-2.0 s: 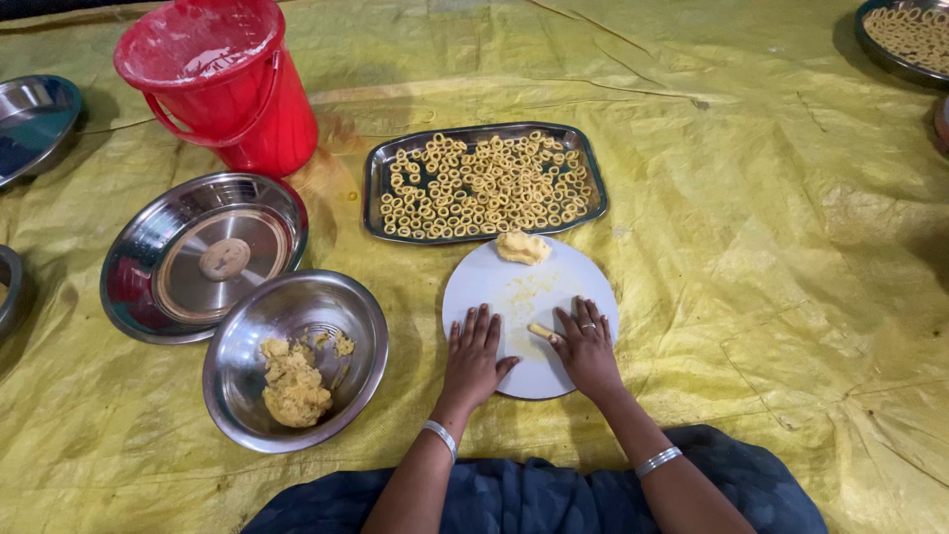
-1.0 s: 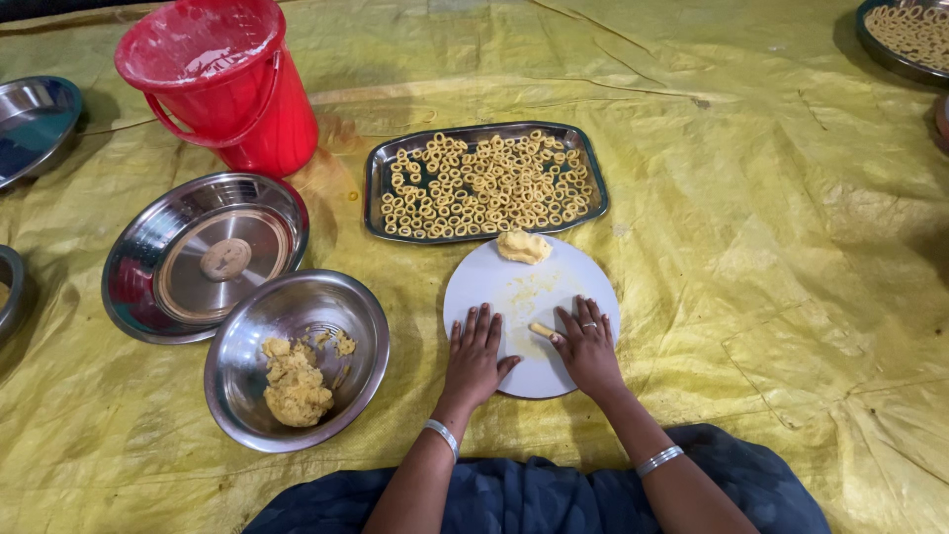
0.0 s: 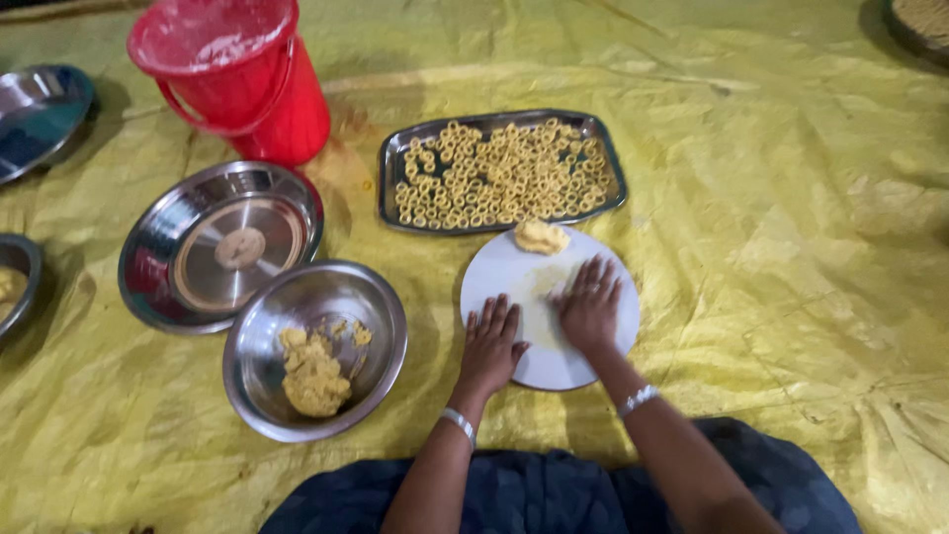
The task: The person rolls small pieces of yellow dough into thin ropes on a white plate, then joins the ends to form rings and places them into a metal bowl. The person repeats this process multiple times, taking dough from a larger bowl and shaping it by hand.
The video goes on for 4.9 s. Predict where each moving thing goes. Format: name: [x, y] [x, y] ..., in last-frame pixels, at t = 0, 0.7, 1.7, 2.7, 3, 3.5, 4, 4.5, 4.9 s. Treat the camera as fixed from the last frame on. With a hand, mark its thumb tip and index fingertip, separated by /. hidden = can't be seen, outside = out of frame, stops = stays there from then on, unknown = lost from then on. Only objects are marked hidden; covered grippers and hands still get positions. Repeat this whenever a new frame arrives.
round white plate: [550, 306] [555, 312] [556, 324] stops
short thick dough rope: [560, 298] [578, 298] [571, 292] [528, 369] [568, 314] [543, 322] [521, 368] [540, 319] [558, 366]
left hand: [529, 342]/[515, 304] [489, 335]/[470, 317] [501, 355]/[493, 280] [494, 321]/[489, 279] [493, 325]/[490, 280] [499, 352]/[491, 281] [497, 331]/[491, 277] [497, 327]/[491, 277] [503, 340]/[502, 325]
right hand: [553, 296]/[589, 261] [562, 299]/[598, 265] [565, 289]/[602, 255] [522, 387]/[542, 328] [566, 282]/[604, 241] [545, 325]/[575, 278] [512, 398]/[530, 339] [542, 321]/[569, 276] [583, 365]/[585, 343]

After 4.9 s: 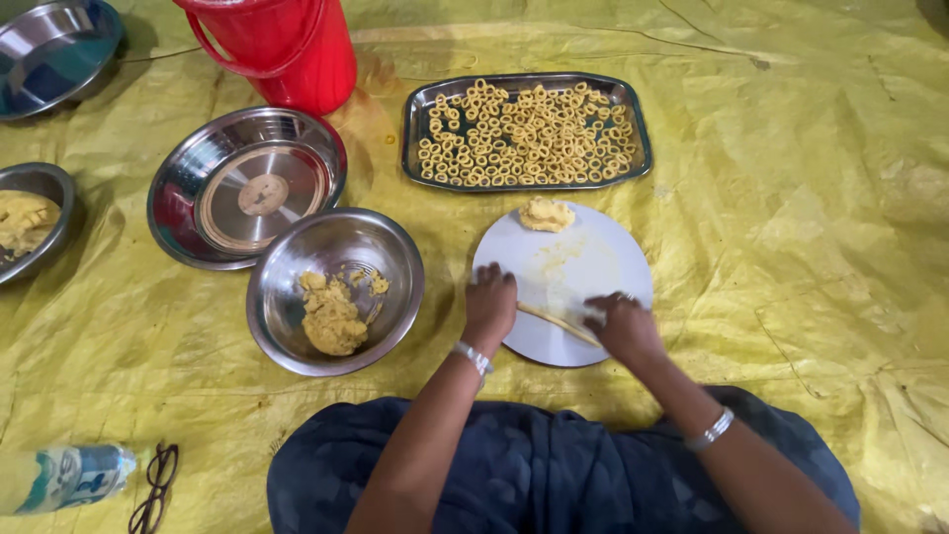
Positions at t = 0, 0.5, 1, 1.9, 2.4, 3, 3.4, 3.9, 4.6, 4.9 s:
rectangular steel tray of dough rings: [526, 132] [526, 132] [526, 132] [526, 132] [526, 132] [526, 132] [526, 132] [526, 132] [516, 140] [503, 71]
wide shallow steel basin: [248, 187] [248, 187] [248, 187] [248, 187] [248, 187] [248, 187] [248, 187] [248, 187] [238, 195] [231, 168]
short thick dough rope: [558, 322] [561, 295] [531, 302] [526, 301] [539, 302] [523, 289] [525, 289] [526, 283] [513, 274] [513, 274]
left hand: [506, 293]/[507, 279] [523, 289]/[515, 269] [520, 270]/[508, 242] [491, 265]/[501, 239] [535, 305]/[534, 288] [509, 284]/[512, 272] [510, 276]/[513, 257] [515, 271]/[508, 246] [207, 255]/[195, 264] [192, 244]/[201, 242]
right hand: [582, 321]/[586, 301] [604, 289]/[609, 271] [535, 296]/[572, 248] [536, 259]/[580, 222] [561, 292]/[595, 253] [556, 321]/[591, 275] [546, 276]/[574, 230] [556, 254]/[601, 224] [556, 175]/[545, 182] [538, 121]/[532, 116]

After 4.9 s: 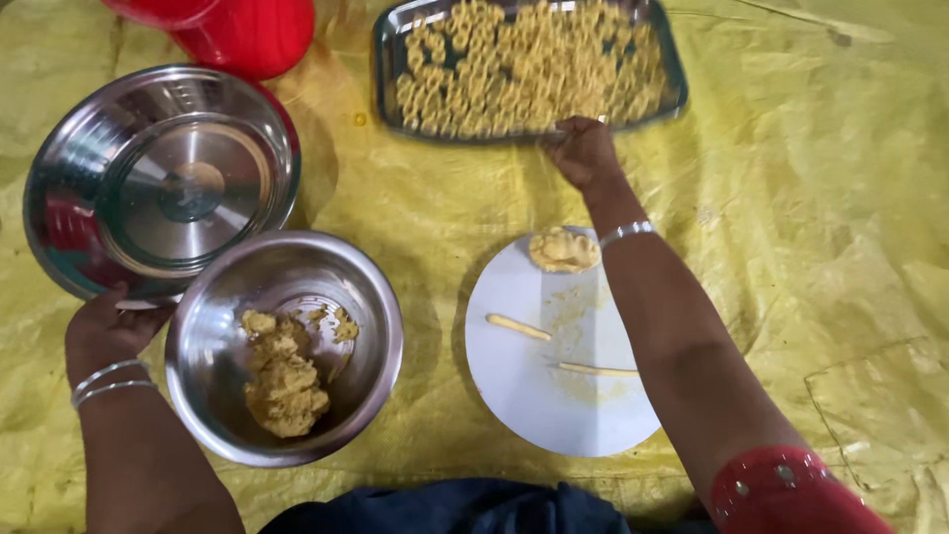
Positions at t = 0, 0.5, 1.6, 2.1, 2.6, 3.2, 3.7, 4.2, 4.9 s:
rectangular steel tray of dough rings: [529, 62] [514, 48] [510, 59] [520, 61] [548, 66] stops
wide shallow steel basin: [163, 184] [148, 207] [212, 177] [376, 148] [575, 150] [582, 142] stops
left hand: [122, 281]/[136, 272] [93, 289]/[85, 283] [98, 315]/[100, 317] [257, 257]/[251, 249] [514, 204]/[501, 198] [504, 228]/[488, 210] outside outside outside
right hand: [568, 129]/[560, 117] [661, 189]/[646, 153] [552, 37]/[546, 49] [634, 99]/[621, 74] [830, 379]/[844, 356] [771, 389]/[787, 368] [757, 370]/[771, 351] [759, 370]/[773, 358] [763, 375]/[776, 357]

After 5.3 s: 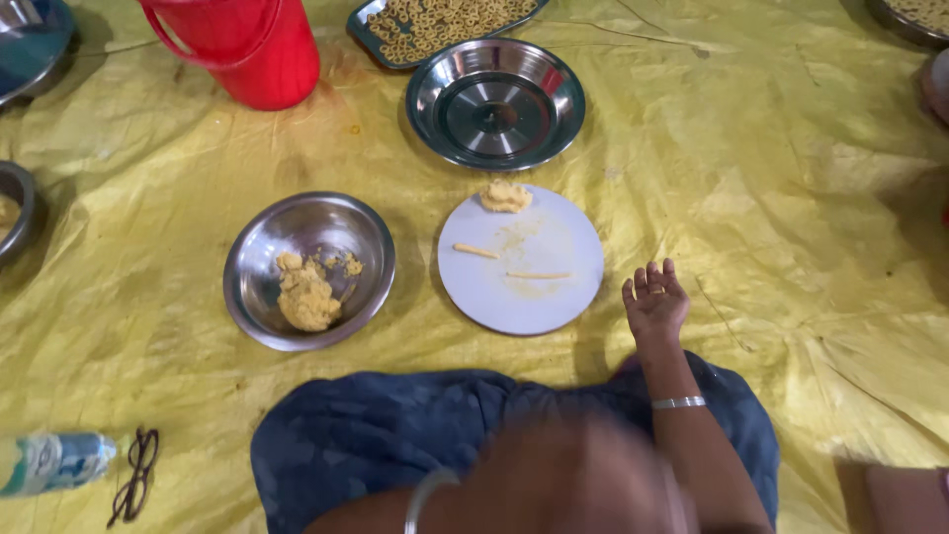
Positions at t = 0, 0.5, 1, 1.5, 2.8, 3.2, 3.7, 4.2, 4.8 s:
thin dough strand / ring: [537, 274] [537, 274] [551, 266] [535, 261] [519, 254] [518, 240] [508, 250] [515, 260] [532, 250]
left hand: [586, 451]/[596, 414] [521, 438]/[518, 431] [465, 265]/[476, 252] [463, 247]/[473, 226] [469, 249]/[472, 220] [467, 245]/[471, 220] [468, 247]/[472, 219] [468, 248]/[473, 220] [521, 264]/[530, 278]
right hand: [658, 275]/[669, 261] [622, 268]/[613, 253] [486, 289]/[511, 245] [548, 201]/[534, 173] [523, 227]/[552, 191] [523, 244]/[558, 206] [514, 254]/[551, 217] [548, 233]/[577, 201] [538, 245]/[540, 244]

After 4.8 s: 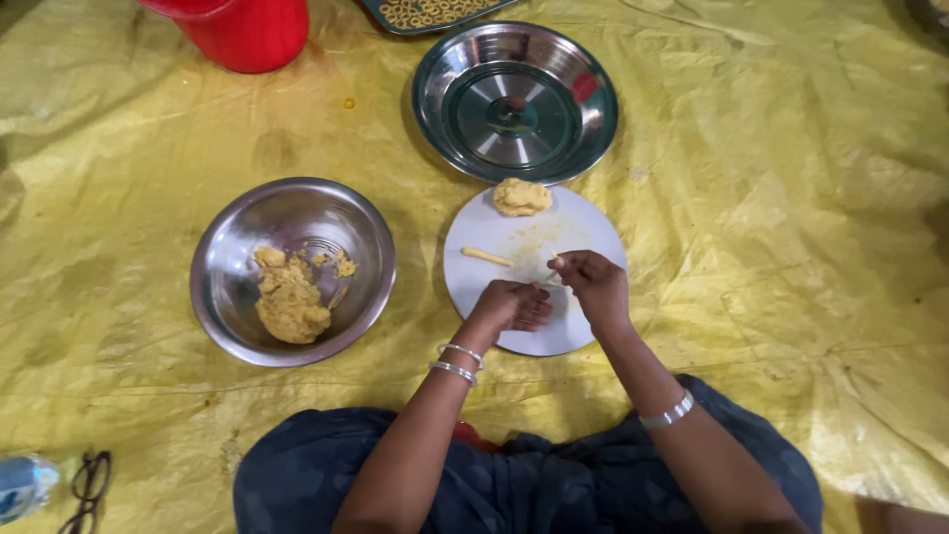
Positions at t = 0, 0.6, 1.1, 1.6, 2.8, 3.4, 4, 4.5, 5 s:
thin dough strand / ring: [553, 271] [537, 267] [544, 264] [544, 263] [538, 297] [552, 288] [566, 279] [556, 276] [561, 272]
small dough ring: hidden hidden hidden hidden [562, 281] [551, 282] [572, 160] [546, 140] [546, 140]
left hand: [538, 283]/[547, 299] [526, 262]/[529, 257] [538, 266]/[539, 263] [538, 273]/[537, 259] [546, 277]/[546, 255] [542, 270]/[541, 266] [531, 266]/[532, 255] [534, 272]/[536, 270] [542, 272]/[547, 267]
right hand: [559, 264]/[560, 262] [554, 269]/[552, 261] [558, 274]/[552, 265] [559, 275]/[551, 268] [575, 278]/[562, 263] [558, 278]/[545, 278] [589, 169]/[584, 149] [552, 280]/[549, 272] [576, 274]/[576, 263]

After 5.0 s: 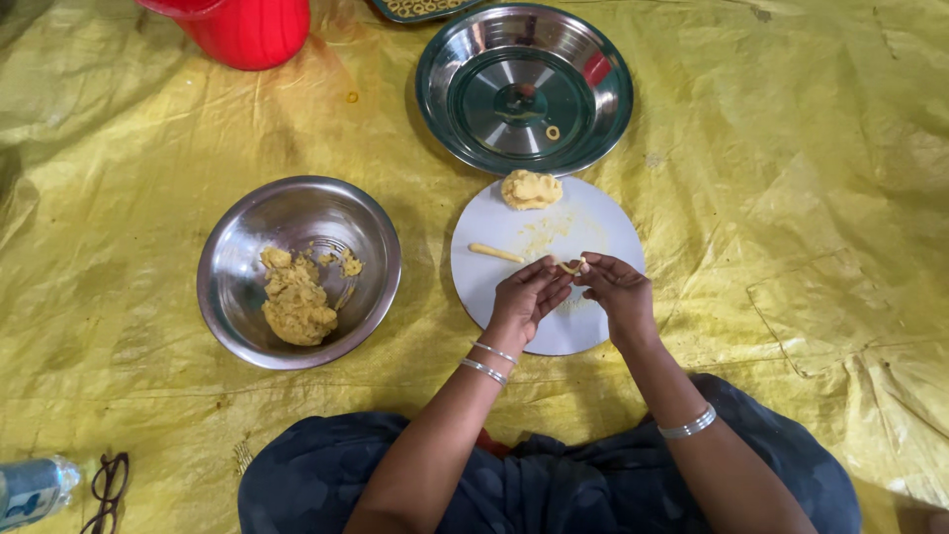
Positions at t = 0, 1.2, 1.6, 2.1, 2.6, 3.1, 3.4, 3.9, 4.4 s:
short thick dough rope: [495, 252] [495, 252] [495, 252] [495, 252] [515, 263] [547, 281] [519, 259] [525, 250] [566, 280]
thin dough strand / ring: [569, 268] [559, 280] [555, 288] [567, 292] [552, 134] stops
left hand: [549, 268]/[555, 263] [553, 282]/[554, 268] [548, 285]/[548, 261] [544, 274]/[534, 259] [497, 264]/[500, 253] [533, 283]/[544, 268] [489, 261]/[507, 241] [489, 256]/[501, 237] [482, 261]/[492, 237]
right hand: [585, 270]/[585, 259] [568, 285]/[560, 265] [567, 288]/[562, 279] [570, 298]/[570, 288] [601, 131]/[605, 117] [564, 292]/[553, 279] [508, 308]/[532, 257] [507, 283]/[540, 242] [498, 311]/[523, 256]

